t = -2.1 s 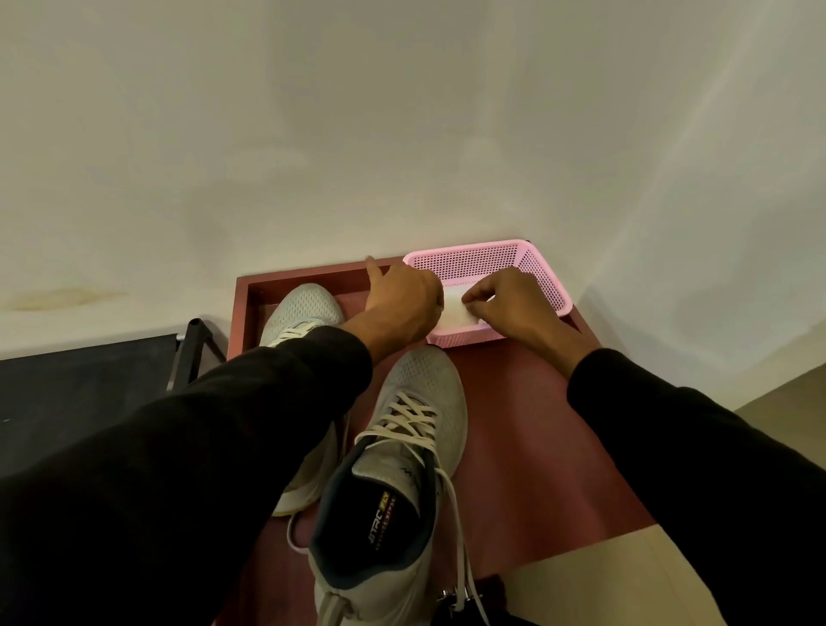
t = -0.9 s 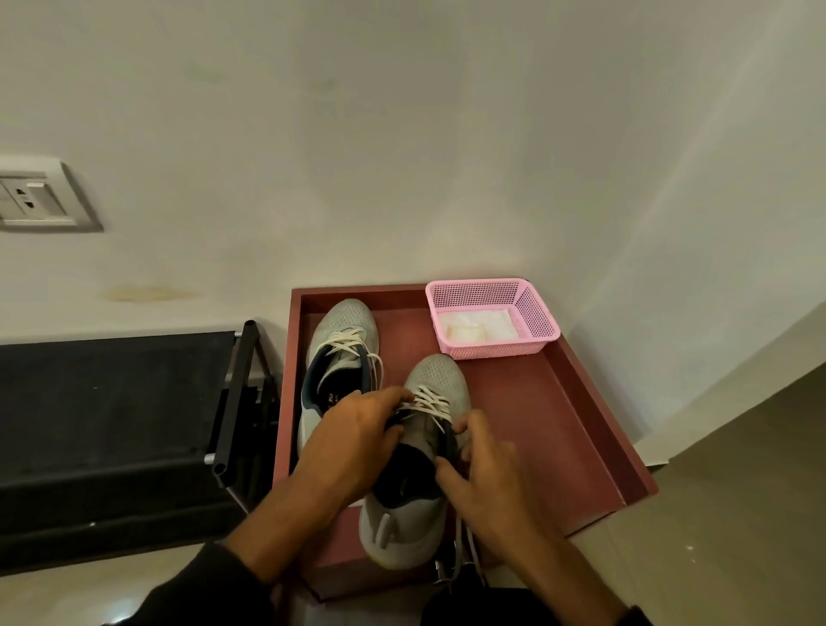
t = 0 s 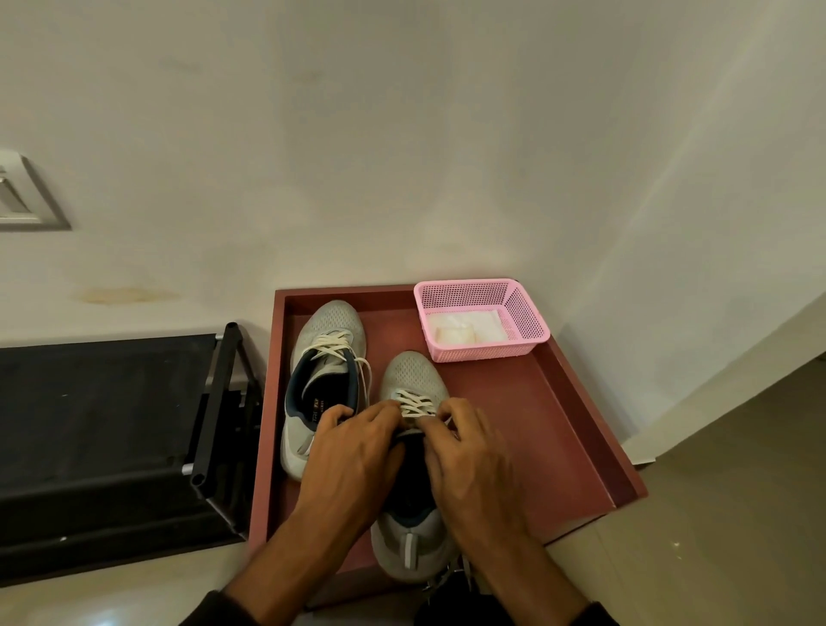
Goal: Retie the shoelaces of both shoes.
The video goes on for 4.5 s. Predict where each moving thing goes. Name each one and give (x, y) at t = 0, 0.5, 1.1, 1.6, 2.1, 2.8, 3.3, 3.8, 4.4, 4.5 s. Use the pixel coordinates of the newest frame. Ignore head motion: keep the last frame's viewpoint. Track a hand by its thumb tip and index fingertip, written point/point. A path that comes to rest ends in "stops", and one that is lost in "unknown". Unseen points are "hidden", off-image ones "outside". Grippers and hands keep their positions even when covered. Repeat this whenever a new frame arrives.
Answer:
left hand: (403, 440)/(403, 434) (398, 421)/(401, 419) (410, 436)/(412, 404) (417, 412)/(412, 405) (407, 379)/(413, 378) (402, 419)/(388, 443) (414, 385)/(417, 402) (441, 372)/(453, 389) (433, 359)/(438, 390) (427, 359)/(435, 382)
right hand: (424, 447)/(419, 422) (431, 441)/(431, 412) (442, 446)/(444, 415) (466, 458)/(457, 451) (481, 448)/(474, 442) (463, 414)/(467, 425) (442, 371)/(451, 347) (428, 349)/(417, 324) (442, 370)/(437, 375) (445, 365)/(437, 375)

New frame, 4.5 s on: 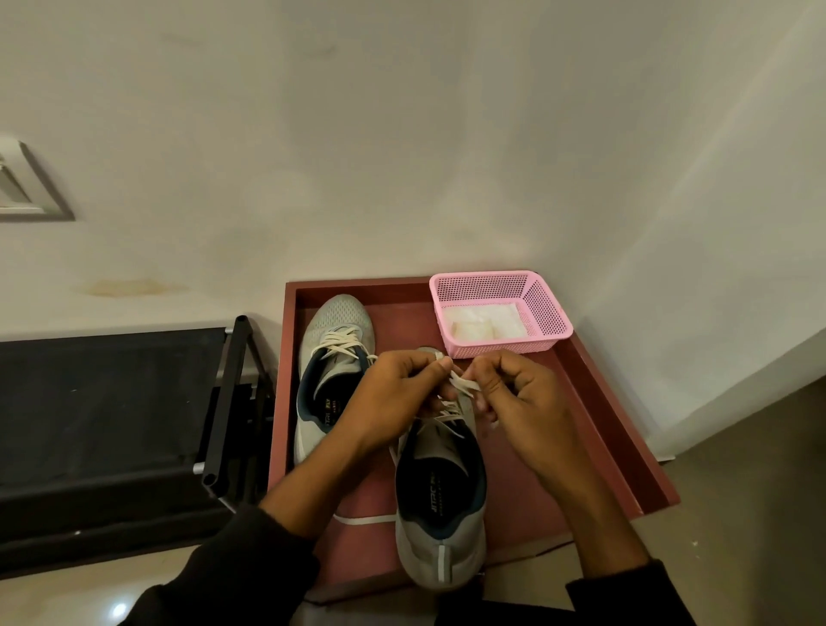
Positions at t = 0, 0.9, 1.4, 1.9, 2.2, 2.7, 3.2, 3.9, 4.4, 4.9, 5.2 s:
left hand: (449, 360)/(457, 384) (445, 378)/(448, 377) (445, 379)/(449, 377) (442, 376)/(445, 371) (395, 403)/(382, 407) (445, 425)/(445, 412) (409, 373)/(409, 389) (428, 413)/(411, 426) (466, 397)/(461, 399) (444, 379)/(449, 396) (441, 394)/(446, 393)
right hand: (470, 367)/(460, 377) (450, 389)/(458, 359) (497, 364)/(514, 367) (462, 377)/(454, 386) (482, 427)/(499, 446) (489, 382)/(477, 393) (475, 374)/(464, 392) (475, 382)/(470, 399) (481, 368)/(473, 376) (459, 381)/(455, 409) (440, 420)/(444, 415)

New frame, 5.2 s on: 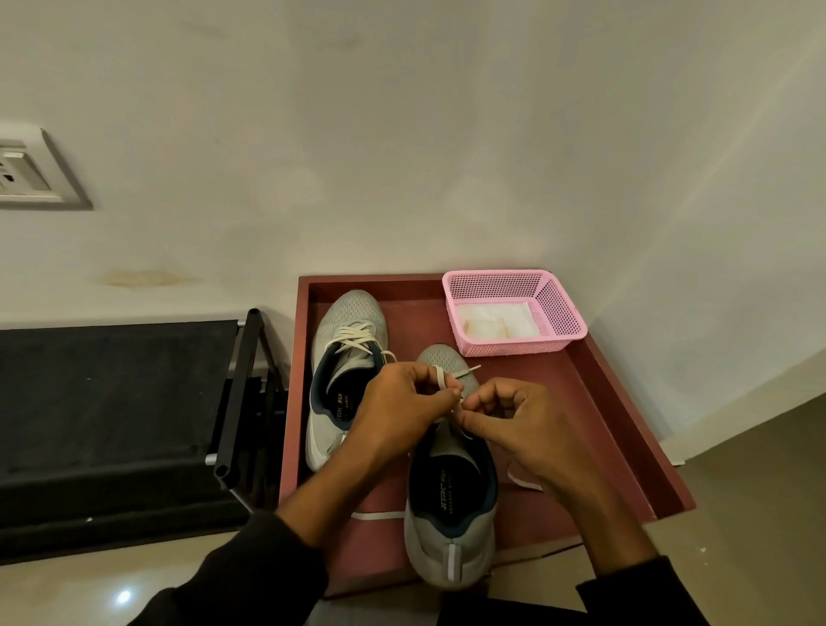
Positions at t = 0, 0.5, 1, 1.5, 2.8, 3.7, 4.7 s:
left hand: (456, 391)/(461, 390) (454, 396)/(464, 386) (452, 391)/(447, 389) (456, 391)/(446, 392) (442, 387)/(441, 388) (459, 375)/(459, 395) (453, 397)/(451, 390)
right hand: (455, 417)/(459, 412) (459, 412)/(453, 413) (460, 403)/(451, 401) (469, 395)/(468, 373) (505, 349)/(476, 365) (462, 379)/(456, 378) (451, 405)/(441, 401)

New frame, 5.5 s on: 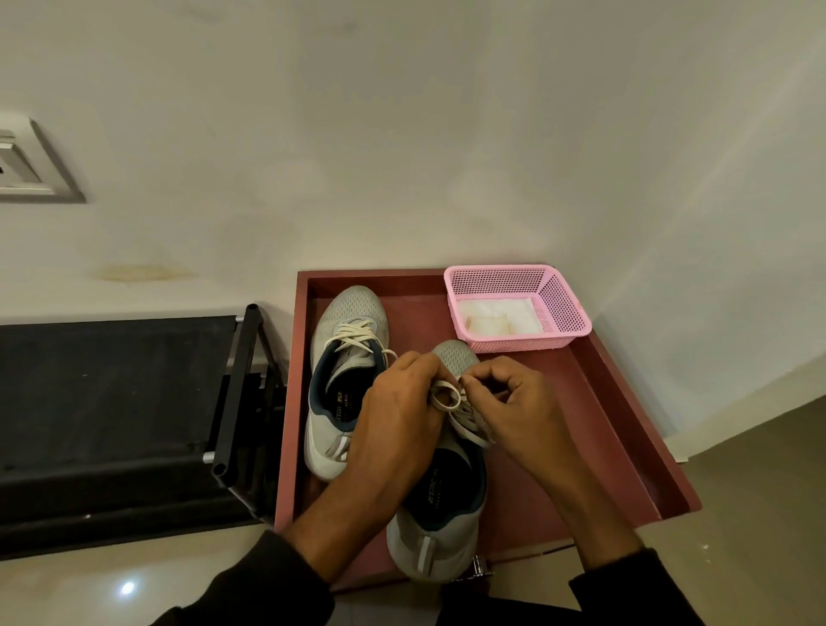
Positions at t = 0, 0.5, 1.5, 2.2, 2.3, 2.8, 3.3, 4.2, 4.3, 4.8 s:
grey sneaker with white laces: (448, 462) (447, 462) (447, 460) (458, 443) (430, 443) (447, 440) stops
grey sneaker with white laces: (346, 378) (346, 378) (346, 378) (346, 378) (346, 378) (341, 394) (345, 428) (354, 426) (350, 425) (350, 435)
left hand: (445, 388)/(447, 388) (445, 389)/(446, 386) (424, 440)/(439, 414) (438, 399)/(438, 361) (406, 371)/(411, 350) (335, 401)/(337, 365) (352, 424)/(330, 389) (358, 387)/(350, 379) (355, 392)/(350, 379) (353, 370)/(334, 371)
right hand: (460, 383)/(451, 378) (474, 383)/(470, 376) (468, 458)/(462, 387) (455, 394)/(439, 347) (426, 382)/(412, 346) (384, 409)/(371, 378) (374, 423)/(372, 396) (363, 416)/(382, 419) (369, 409)/(384, 419) (382, 400)/(394, 402)

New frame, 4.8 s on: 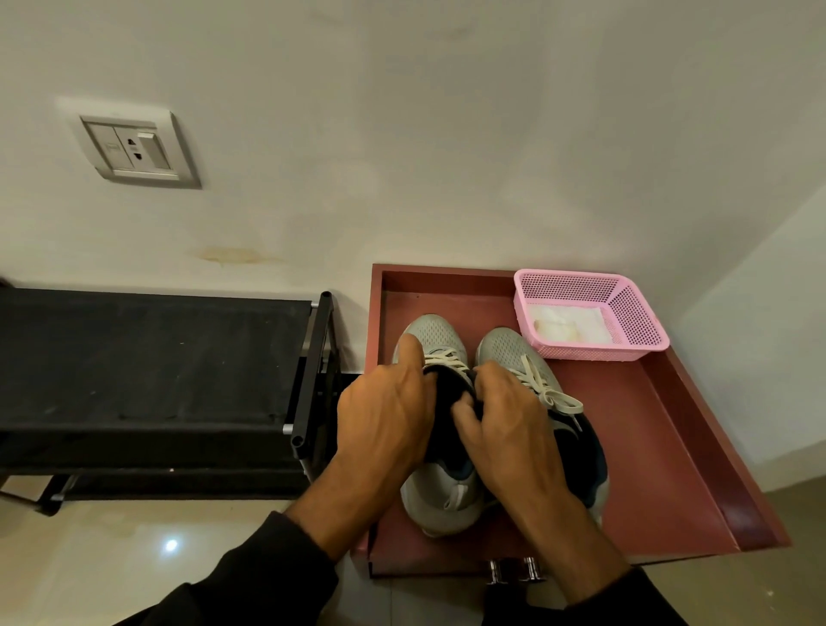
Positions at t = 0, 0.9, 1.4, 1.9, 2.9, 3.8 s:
left hand: (437, 360)/(418, 360) (449, 370)/(440, 363) (410, 326)/(415, 319) (367, 338)/(346, 326) (421, 354)/(429, 372) (433, 342)/(439, 348)
right hand: (462, 392)/(475, 395) (467, 393)/(462, 385) (468, 397)/(462, 387) (466, 396)/(464, 386) (473, 374)/(466, 364) (470, 359)/(511, 290)

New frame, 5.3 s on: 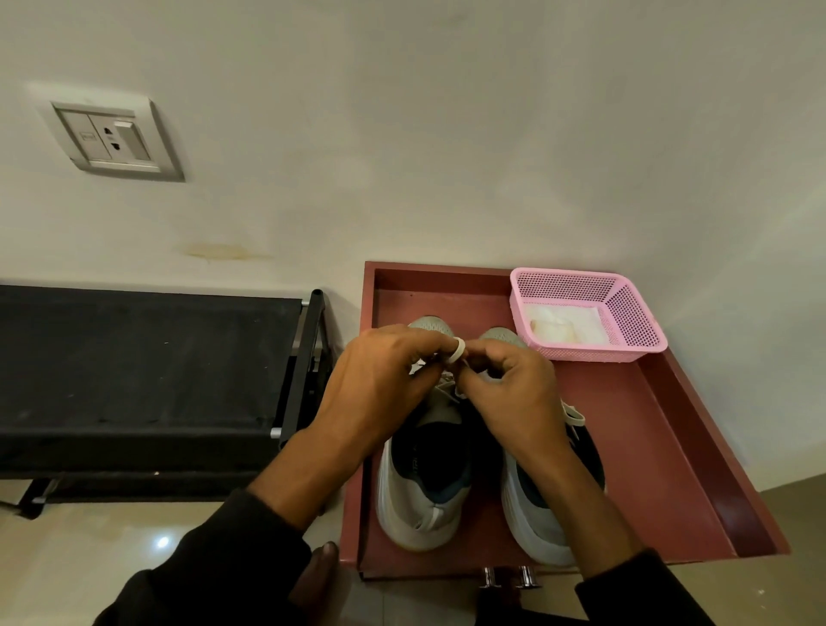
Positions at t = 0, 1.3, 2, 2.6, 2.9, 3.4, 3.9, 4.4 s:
left hand: (447, 361)/(459, 341) (423, 362)/(424, 359) (385, 373)/(363, 397) (394, 340)/(400, 370) (410, 336)/(381, 387) (439, 357)/(446, 367) (471, 378)/(475, 380) (448, 355)/(456, 383)
right hand: (450, 360)/(447, 343) (482, 364)/(483, 377) (487, 366)/(489, 377) (456, 361)/(443, 367) (462, 361)/(448, 366) (465, 360)/(449, 362) (464, 333)/(464, 312) (477, 347)/(468, 364)

